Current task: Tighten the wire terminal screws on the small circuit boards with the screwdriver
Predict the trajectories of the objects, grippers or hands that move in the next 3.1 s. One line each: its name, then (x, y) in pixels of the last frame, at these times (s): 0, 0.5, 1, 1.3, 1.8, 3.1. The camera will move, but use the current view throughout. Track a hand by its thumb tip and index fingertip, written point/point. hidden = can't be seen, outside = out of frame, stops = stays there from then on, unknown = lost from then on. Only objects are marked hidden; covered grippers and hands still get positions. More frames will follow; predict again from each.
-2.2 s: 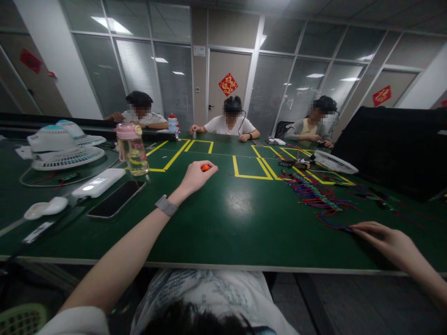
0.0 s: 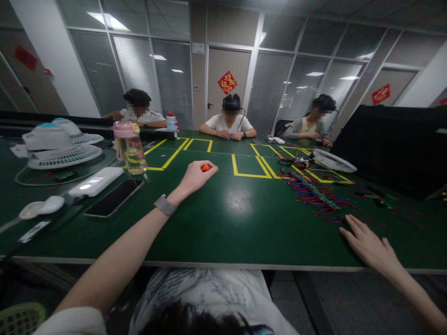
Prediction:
small circuit board with wires: (344, 223) (341, 218) (340, 215) (340, 215) (340, 213) hidden
right hand: (344, 229)/(343, 219) (340, 222)/(340, 212) (341, 222)/(342, 212) (340, 223)/(339, 212) (341, 191)/(335, 186) (261, 171)/(262, 172)

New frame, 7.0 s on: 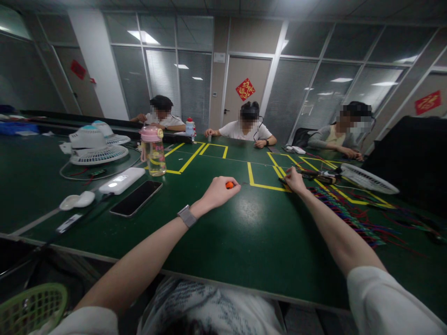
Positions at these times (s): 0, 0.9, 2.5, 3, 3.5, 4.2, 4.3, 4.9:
orange-handled screwdriver: (230, 184) (230, 185) (230, 185) (231, 186) (229, 175) (239, 185) (241, 187) (244, 189)
small circuit board with wires: hidden hidden (284, 180) (285, 179) (251, 201) (239, 222) stops
left hand: (240, 187)/(240, 191) (240, 187)/(241, 191) (240, 187)/(241, 191) (240, 188)/(241, 192) (231, 178)/(236, 168) (248, 181)/(246, 173) (250, 184)/(248, 175) (253, 189)/(250, 180)
right hand: (282, 179)/(285, 172) (281, 179)/(282, 174) (284, 181)/(285, 179) (282, 182)/(283, 178) (258, 204)/(255, 196) (245, 227)/(245, 210) stops

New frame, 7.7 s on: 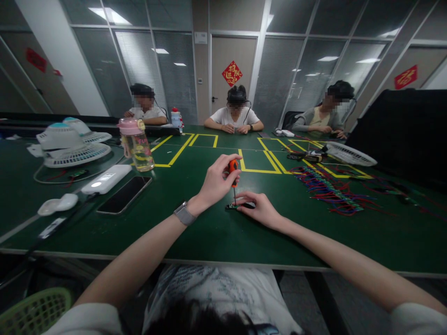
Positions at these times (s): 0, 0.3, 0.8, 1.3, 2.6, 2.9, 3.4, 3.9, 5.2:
left hand: (240, 171)/(244, 160) (242, 173)/(245, 161) (251, 181)/(256, 170) (249, 177)/(251, 167) (239, 167)/(248, 157) (245, 171)/(248, 166) (239, 168)/(246, 162) (236, 167)/(242, 162) (233, 165)/(241, 154)

